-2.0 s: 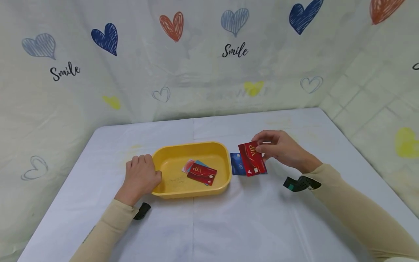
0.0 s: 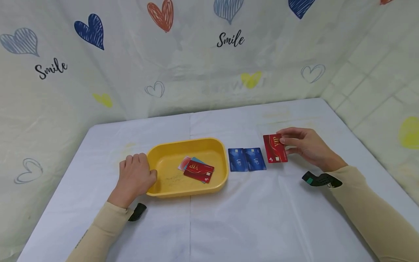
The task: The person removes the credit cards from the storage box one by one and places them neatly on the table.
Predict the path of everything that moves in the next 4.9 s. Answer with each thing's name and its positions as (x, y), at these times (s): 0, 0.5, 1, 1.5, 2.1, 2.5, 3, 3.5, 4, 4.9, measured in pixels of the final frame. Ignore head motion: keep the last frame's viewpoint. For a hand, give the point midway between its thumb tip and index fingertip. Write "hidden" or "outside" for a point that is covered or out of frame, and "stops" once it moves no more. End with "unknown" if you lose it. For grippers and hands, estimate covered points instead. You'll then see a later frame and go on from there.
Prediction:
red VIP card: (276, 148) (276, 149) (274, 153) (273, 156) (272, 156) (271, 157) (269, 153) stops
right hand: (285, 136) (286, 137) (283, 142) (281, 143) (280, 145) (281, 144) (281, 140) (268, 135) (251, 133) (221, 133)

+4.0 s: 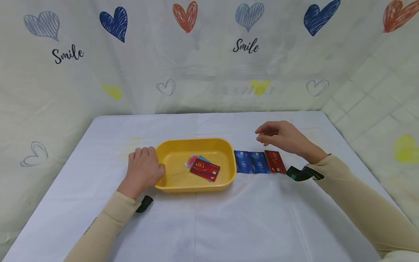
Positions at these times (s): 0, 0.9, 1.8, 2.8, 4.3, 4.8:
right hand: (262, 137) (234, 135) (207, 147) (201, 158) (202, 165) (203, 167)

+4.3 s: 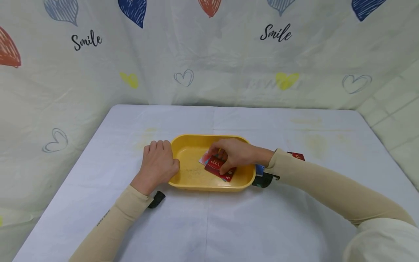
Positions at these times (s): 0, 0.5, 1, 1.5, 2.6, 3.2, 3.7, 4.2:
right hand: (220, 165) (220, 166) (222, 167) (223, 167) (221, 169) (219, 166) (221, 165) (229, 162)

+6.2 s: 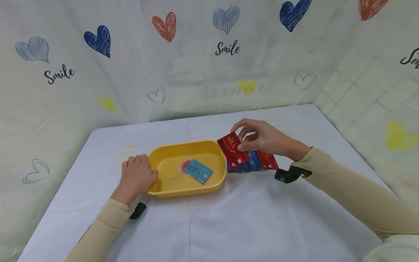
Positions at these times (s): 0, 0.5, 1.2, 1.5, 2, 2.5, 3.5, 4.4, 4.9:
red VIP card: (233, 151) (245, 147) (260, 145) (267, 144) (275, 145) (279, 149) (283, 153) (283, 156) (283, 157)
right hand: (240, 141) (253, 136) (269, 134) (276, 135) (284, 136) (288, 139) (293, 144) (291, 148) (290, 148)

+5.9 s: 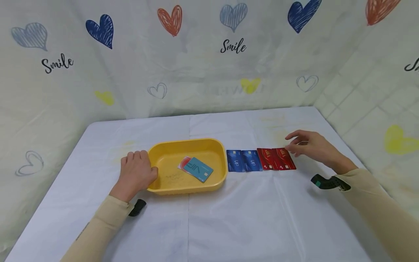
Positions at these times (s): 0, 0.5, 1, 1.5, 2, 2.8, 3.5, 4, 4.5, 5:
right hand: (291, 144) (281, 142) (271, 139) (263, 138) (255, 137) (242, 137) (233, 138) (224, 138) (214, 141) (207, 144)

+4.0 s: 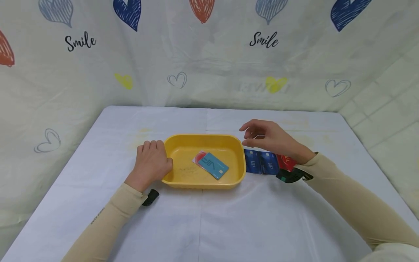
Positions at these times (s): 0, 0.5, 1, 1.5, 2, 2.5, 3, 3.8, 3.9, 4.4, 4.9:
right hand: (247, 138) (237, 140) (229, 143) (223, 146) (218, 148) (211, 152) (212, 157) (212, 161) stops

